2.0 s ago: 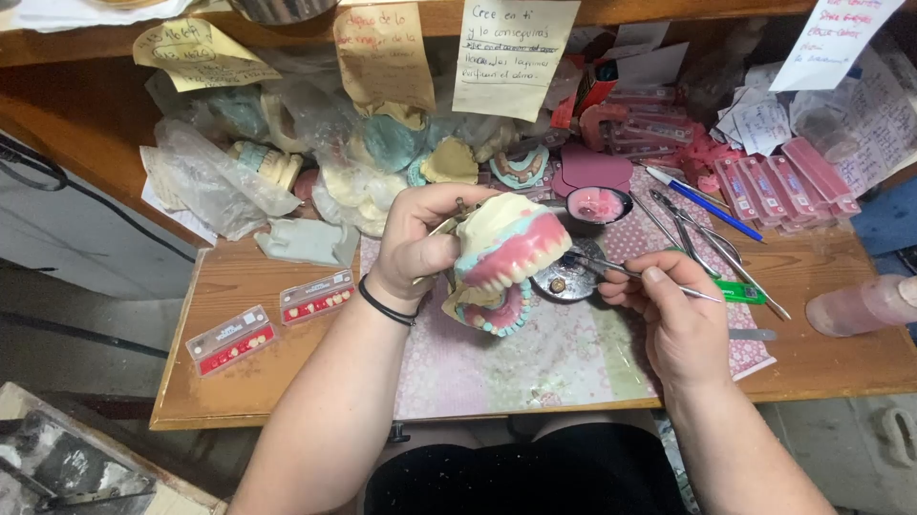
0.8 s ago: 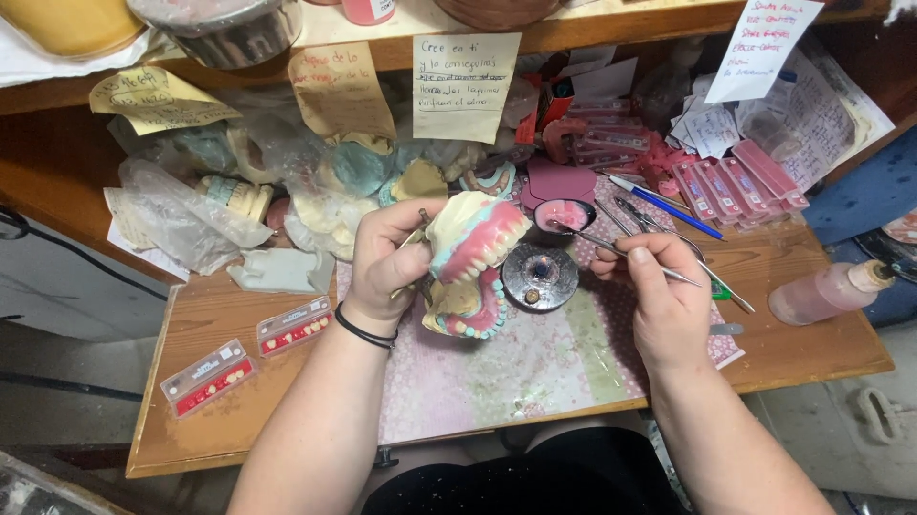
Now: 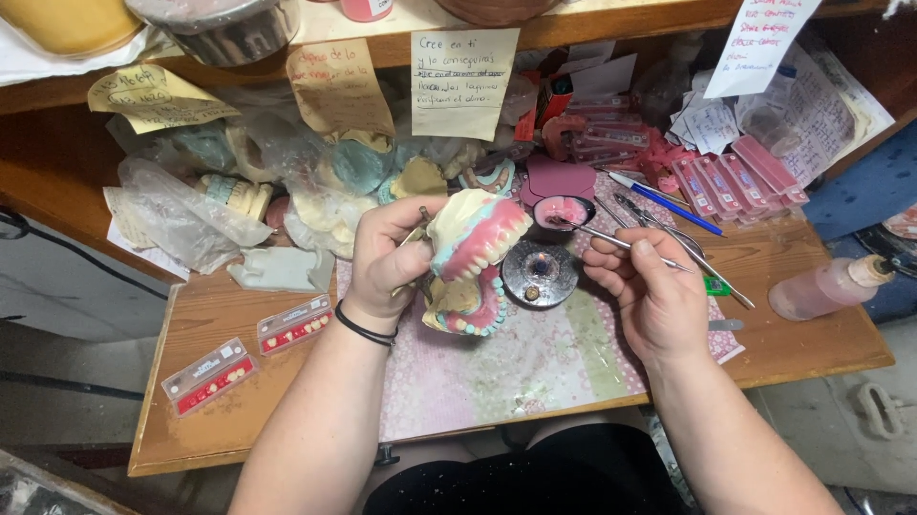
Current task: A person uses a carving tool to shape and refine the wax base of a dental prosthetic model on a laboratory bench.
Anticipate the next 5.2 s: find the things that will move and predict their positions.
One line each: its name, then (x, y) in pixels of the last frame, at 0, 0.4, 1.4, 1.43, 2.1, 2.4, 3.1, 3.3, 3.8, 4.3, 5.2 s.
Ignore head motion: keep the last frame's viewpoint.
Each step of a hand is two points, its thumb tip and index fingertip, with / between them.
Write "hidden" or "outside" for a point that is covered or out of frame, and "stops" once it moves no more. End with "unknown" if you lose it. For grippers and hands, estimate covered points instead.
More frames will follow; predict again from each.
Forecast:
denture models on a brass articulator: (470, 260) (470, 260) (477, 269) (477, 269) (473, 265) (476, 266) (480, 265) (481, 265) (475, 265) (465, 275) (461, 276)
metal wax carving tool: (620, 245) (621, 244) (586, 312) (580, 316) (555, 348) (558, 342) (547, 346) (547, 350) (552, 348) (546, 359) (548, 366)
left hand: (439, 249)/(464, 203) (439, 249)/(465, 202) (438, 270)/(461, 205) (440, 271)/(462, 205) (432, 258)/(462, 207) (435, 255)/(463, 206) (446, 249)/(472, 209) (447, 249)/(470, 207) (437, 249)/(467, 208) (414, 269)/(456, 211) (411, 274)/(454, 213)
right hand: (641, 245)/(622, 235) (643, 245)/(622, 234) (603, 311)/(579, 303) (594, 316)/(572, 307) (558, 361)/(542, 341) (557, 349)/(540, 339) (538, 351)/(526, 341) (538, 360)/(528, 349) (544, 357)/(530, 350) (551, 383)/(537, 366) (554, 391)/(541, 373)

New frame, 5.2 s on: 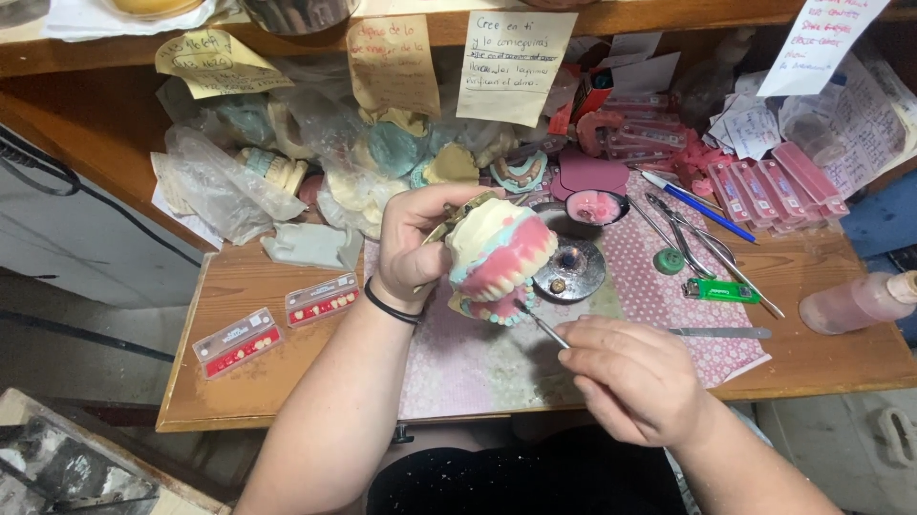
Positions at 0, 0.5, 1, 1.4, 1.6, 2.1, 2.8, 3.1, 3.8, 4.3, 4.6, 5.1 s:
denture models on a brass articulator: (496, 259) (493, 259) (492, 256) (500, 244) stops
metal wax carving tool: (576, 355) (567, 355) (576, 356) (641, 276) (668, 250) (656, 248) (651, 249) (649, 250) (622, 302) (603, 320) (597, 332) (583, 338)
left hand: (449, 251)/(492, 197) (444, 253)/(490, 196) (445, 253)/(489, 195) (467, 235)/(490, 183) (466, 232)/(490, 180) (471, 236)/(495, 183) (467, 235)/(492, 184) (471, 242)/(495, 187) (471, 252)/(493, 187) (461, 244)/(491, 190) stops
right hand: (581, 379)/(567, 361) (573, 382)/(559, 364) (582, 379)/(565, 356) (645, 269)/(630, 266) (683, 243)/(662, 236) (668, 244)/(651, 236) (667, 251)/(648, 236) (672, 254)/(650, 239) (643, 303)/(617, 288) (607, 330)/(589, 317) (602, 340)/(585, 326) (585, 354)/(572, 333)

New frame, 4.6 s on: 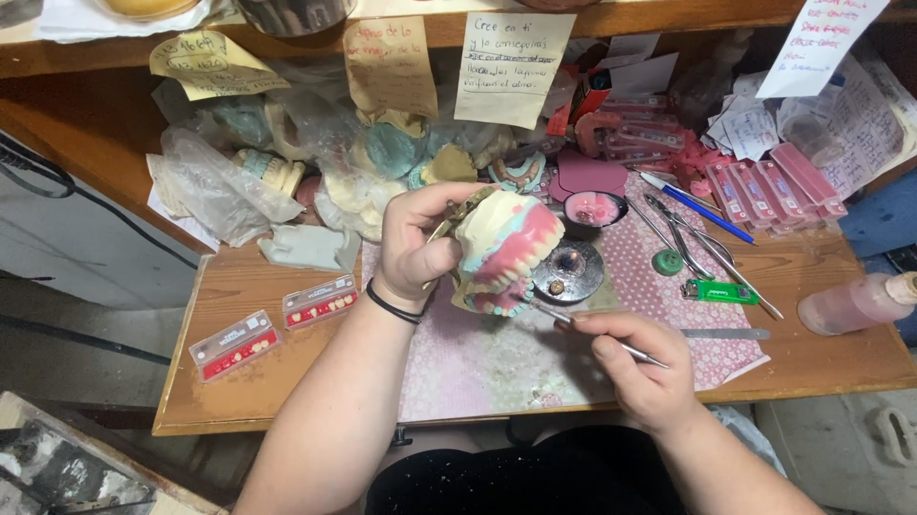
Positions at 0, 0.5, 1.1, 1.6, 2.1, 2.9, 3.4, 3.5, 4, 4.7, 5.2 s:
denture models on a brass articulator: (503, 252) (500, 251) (497, 253) (494, 250) (493, 251) (488, 247) (487, 245) (487, 248) (521, 292) (508, 333) (514, 343)
metal wax carving tool: (596, 333) (582, 340) (587, 332) (570, 351) (576, 351) (654, 292) (693, 268) (700, 284) (624, 315) (604, 318) (613, 334)
left hand: (460, 246)/(490, 191) (463, 246)/(489, 187) (459, 250)/(488, 190) (448, 245)/(483, 189) (451, 244)/(482, 189) (446, 242)/(479, 181) (447, 230)/(474, 176) (455, 232)/(479, 182) (468, 284)/(531, 210) (491, 280)/(518, 262) (499, 287)/(523, 267)
right hand: (601, 341)/(584, 327) (584, 356)/(571, 335) (578, 341)/(562, 326) (576, 373)/(560, 351) (583, 371)/(566, 352) (649, 294)/(636, 276) (700, 267)/(688, 259) (726, 290)/(676, 266) (522, 398)/(600, 358) (516, 409)/(587, 354) (515, 423)/(592, 373)

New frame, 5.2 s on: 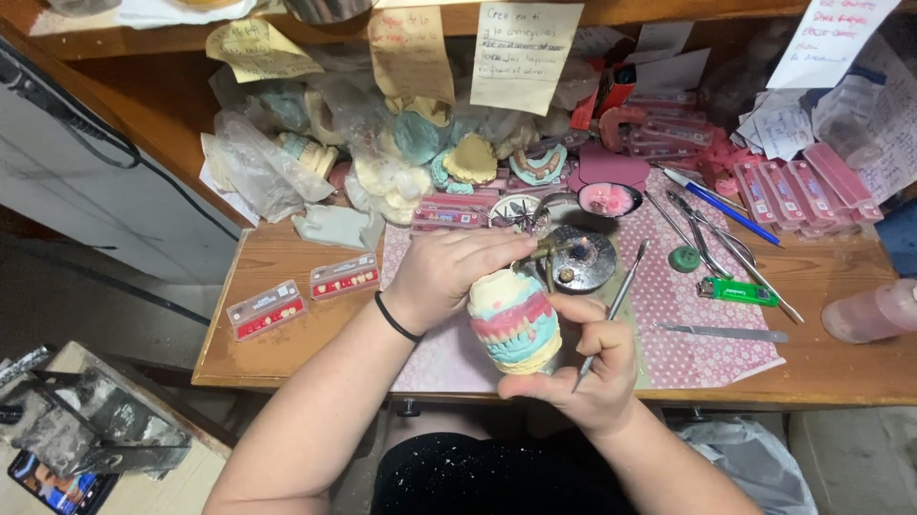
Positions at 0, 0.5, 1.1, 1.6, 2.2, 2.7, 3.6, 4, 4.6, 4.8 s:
denture models on a brass articulator: (514, 318) (515, 319) (496, 303) (486, 312) (506, 337) (499, 342) (505, 355) (503, 363) stops
metal wax carving tool: (610, 315) (606, 310) (592, 325) (637, 287) (677, 235) (670, 233) (654, 256) (641, 268) (588, 287) (587, 294)
left hand: (504, 264)/(528, 246) (514, 271)/(527, 253) (501, 268)/(500, 246) (490, 269)/(478, 251) (501, 285)/(506, 256) (496, 288)/(501, 264) (507, 302)/(519, 289) (519, 312)/(530, 308) (520, 319)/(527, 307) (518, 319)/(524, 312)
right hand: (510, 392)/(587, 350) (512, 398)/(585, 348) (498, 405)/(570, 355) (631, 292)/(613, 255) (689, 228)/(677, 226) (686, 228)/(667, 226) (672, 252)/(656, 250) (667, 260)/(644, 260) (616, 285)/(599, 282) (614, 291)/(595, 289)

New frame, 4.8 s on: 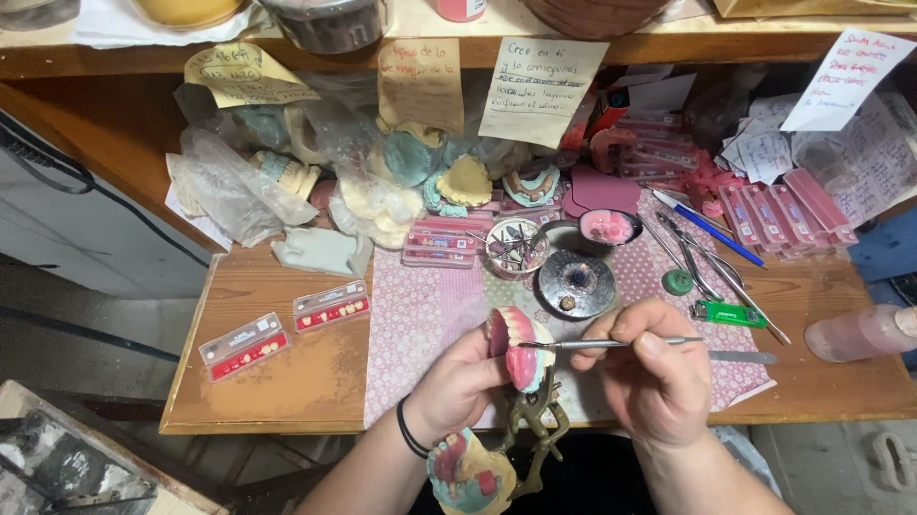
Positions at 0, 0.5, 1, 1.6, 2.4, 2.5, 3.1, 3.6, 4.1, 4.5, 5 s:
metal wax carving tool: (609, 343) (647, 287) (654, 289) (653, 290) (603, 328) (602, 328) (603, 339) (706, 270) (672, 260) (661, 261) (653, 284)
left hand: (527, 360)/(531, 350) (516, 351)/(528, 337) (517, 341)/(527, 329) (522, 342)/(522, 337) (525, 341)/(529, 330) (523, 342)/(529, 329) (523, 341)/(525, 332) (522, 342)/(522, 339) (517, 342)/(523, 329) stops
right hand: (638, 340)/(617, 338) (667, 272)/(652, 279) (670, 275)/(655, 282) (672, 279)/(658, 284) (629, 321)/(601, 324) (626, 321)/(601, 324) (623, 336)/(598, 335) (726, 261)/(702, 258) (688, 252)/(665, 251) (686, 254)/(657, 252) (675, 276)/(653, 276)

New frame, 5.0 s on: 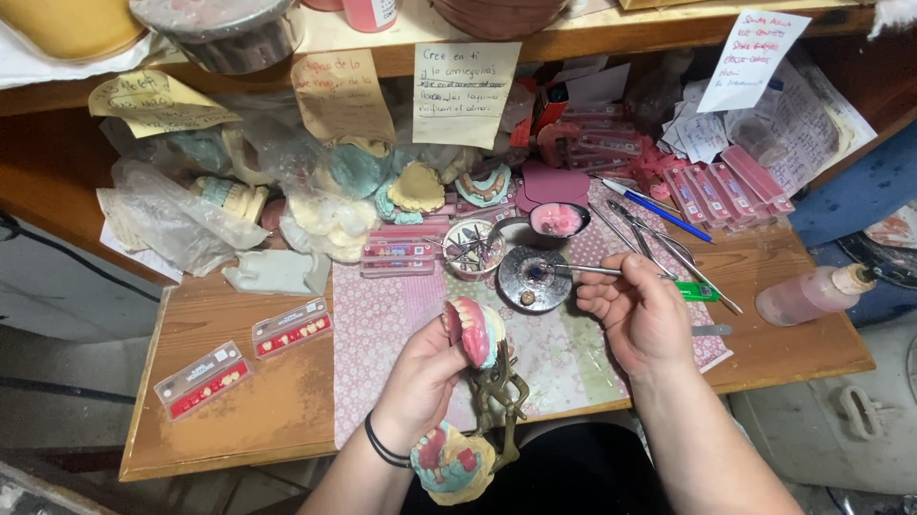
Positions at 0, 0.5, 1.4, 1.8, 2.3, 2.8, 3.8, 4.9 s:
metal wax carving tool: (608, 270) (554, 314) (545, 316) (545, 314) (552, 315) (551, 311) (557, 330) (645, 250)
right hand: (627, 261)/(607, 263) (581, 302)/(558, 307) (566, 305)/(546, 310) (567, 303)/(545, 308) (577, 305)/(546, 304) (582, 304)/(551, 303) (579, 328)/(557, 324) (643, 240)/(630, 239)

